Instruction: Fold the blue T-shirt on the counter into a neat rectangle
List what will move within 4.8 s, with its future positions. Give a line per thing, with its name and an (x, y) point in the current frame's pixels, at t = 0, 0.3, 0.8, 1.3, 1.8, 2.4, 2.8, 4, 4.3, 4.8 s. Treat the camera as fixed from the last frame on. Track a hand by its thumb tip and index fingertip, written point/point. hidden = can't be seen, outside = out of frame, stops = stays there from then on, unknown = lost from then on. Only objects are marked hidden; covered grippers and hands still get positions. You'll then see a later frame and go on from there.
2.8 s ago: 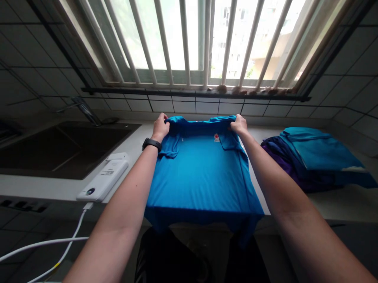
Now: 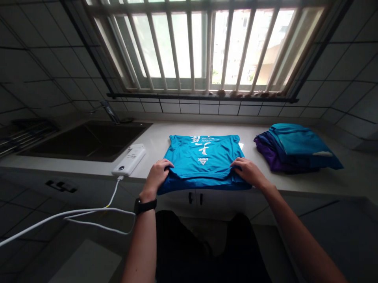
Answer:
left hand: (167, 170)/(175, 169) (166, 180)/(173, 179) (177, 168)/(180, 162) (186, 148)/(191, 146) (183, 159)/(181, 154) (172, 176)/(184, 171) (167, 185)/(178, 175) (166, 158)/(167, 163) (172, 151)/(163, 145) (184, 153)/(181, 143)
right hand: (234, 169)/(229, 170) (238, 177)/(239, 181) (228, 155)/(227, 149) (224, 170)/(229, 173) (230, 162)/(228, 158) (241, 195)/(223, 181) (235, 188)/(223, 182) (236, 158)/(229, 154) (225, 149)/(226, 142) (209, 158)/(207, 147)

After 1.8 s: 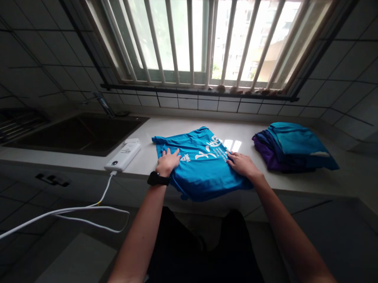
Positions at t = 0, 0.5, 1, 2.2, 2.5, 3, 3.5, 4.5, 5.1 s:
blue T-shirt with white print: (203, 163) (198, 162) (197, 164) (199, 162) (196, 158) (193, 156) (194, 157) (200, 162) (203, 163)
left hand: (180, 155)/(178, 150) (168, 173)/(180, 167) (162, 182)/(174, 172) (162, 154)/(162, 159) (168, 147)/(160, 140) (181, 149)/(178, 139) (183, 160)/(175, 152) (186, 151)/(190, 150) (179, 175)/(192, 168)
right hand: (227, 160)/(226, 156) (236, 193)/(220, 179) (231, 186)/(219, 180) (233, 156)/(226, 152) (223, 146)/(224, 139) (206, 155)/(205, 144) (208, 150)/(210, 144) (209, 165)/(205, 157) (221, 155)/(214, 158)

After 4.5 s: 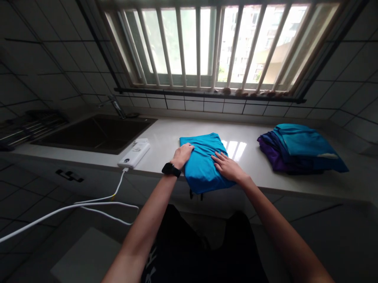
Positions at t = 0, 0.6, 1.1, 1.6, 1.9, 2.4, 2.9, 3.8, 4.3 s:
left hand: (192, 151)/(196, 150) (186, 174)/(198, 167) (189, 179)/(201, 173) (192, 179)/(201, 174) (191, 180)/(202, 182) (186, 167)/(184, 175) (202, 169)/(202, 160) (208, 178)/(203, 162) (207, 178)/(203, 162)
right hand: (214, 164)/(210, 156) (227, 155)/(219, 157) (233, 163)/(230, 160) (233, 167)/(230, 177) (234, 167)/(229, 176) (228, 176)/(231, 180) (219, 165)/(219, 154) (221, 167)/(220, 158) (221, 167)/(220, 158)

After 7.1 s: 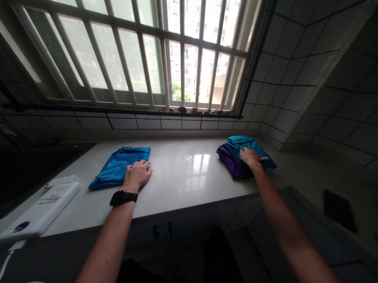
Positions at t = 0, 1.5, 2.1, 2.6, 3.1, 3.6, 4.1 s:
turquoise T-shirt with large white pattern: (248, 149) (183, 166) (194, 165) (184, 159) (188, 165) (188, 170) (187, 167)
left hand: (150, 168)/(151, 165) (177, 156)/(177, 154) (185, 177)/(187, 164) (156, 155)/(156, 154) (153, 156)/(159, 154) (170, 165)/(172, 159) (171, 167)/(174, 161)
right hand: (241, 149)/(242, 152) (199, 150)/(201, 153) (209, 142)/(205, 142) (206, 145)/(210, 147) (207, 142)/(209, 147) (198, 153)/(201, 148) (203, 149)/(205, 140)

